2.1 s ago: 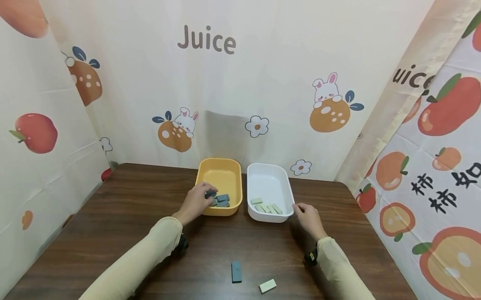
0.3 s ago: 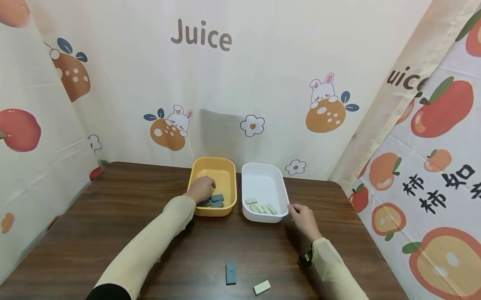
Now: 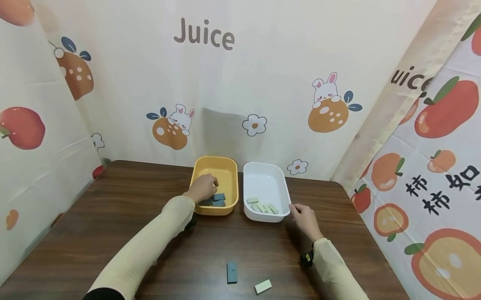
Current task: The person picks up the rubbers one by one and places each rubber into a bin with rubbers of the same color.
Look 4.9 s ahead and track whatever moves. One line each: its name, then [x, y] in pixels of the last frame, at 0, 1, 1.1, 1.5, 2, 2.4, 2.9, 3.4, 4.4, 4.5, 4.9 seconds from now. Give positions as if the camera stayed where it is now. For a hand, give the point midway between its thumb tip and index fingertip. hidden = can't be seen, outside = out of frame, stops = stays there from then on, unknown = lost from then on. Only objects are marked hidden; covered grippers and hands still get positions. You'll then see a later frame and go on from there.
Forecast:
left hand: [216, 189] [209, 182] [207, 181] [200, 183] [194, 187] [192, 190] stops
right hand: [291, 210] [291, 209] [291, 210] [291, 210] [291, 210] [291, 208] [292, 208] [290, 214] [270, 246] [268, 252] [262, 273]

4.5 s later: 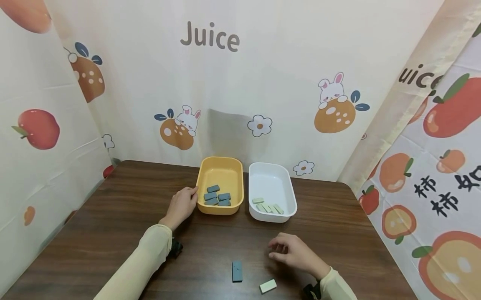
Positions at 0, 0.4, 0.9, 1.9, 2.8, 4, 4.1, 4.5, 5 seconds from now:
pale green rubber: [268, 286] [268, 286] [268, 286] [265, 270] [271, 236] [277, 202] [277, 202] [277, 200] [272, 198]
right hand: [269, 255] [263, 275] [262, 292] [262, 276] [269, 241] [277, 206] [277, 205] [278, 203] [274, 201]

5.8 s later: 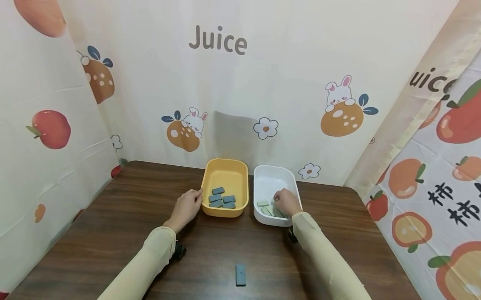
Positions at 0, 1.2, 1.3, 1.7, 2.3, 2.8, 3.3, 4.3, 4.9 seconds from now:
left hand: [201, 193] [202, 193] [202, 193] [202, 193] [202, 193] [201, 193] [217, 202] [248, 257] [248, 286]
right hand: [275, 204] [283, 200] [285, 200] [293, 201] [304, 207] [304, 212] stops

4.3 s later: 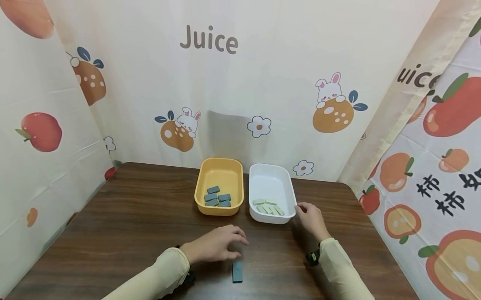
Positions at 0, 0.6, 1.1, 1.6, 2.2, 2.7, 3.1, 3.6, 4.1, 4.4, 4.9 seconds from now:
blue-gray rubber: [237, 272] [237, 272] [237, 272] [238, 255] [234, 233] [229, 215] [223, 201] [225, 191] [227, 188] stops
left hand: [243, 253] [244, 282] [241, 282] [242, 262] [238, 238] [233, 220] [229, 207] [229, 195] [231, 192] stops

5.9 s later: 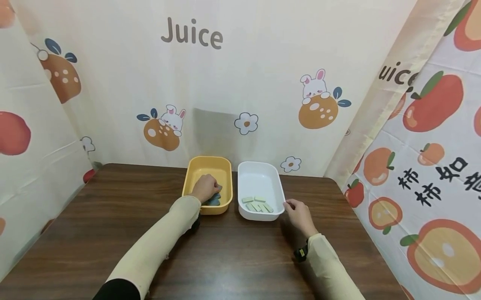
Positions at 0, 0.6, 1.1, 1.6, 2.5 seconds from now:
left hand: [217, 192] [214, 185] [208, 185] [205, 183] unknown
right hand: [285, 205] [286, 205] [286, 205] [282, 195] unknown

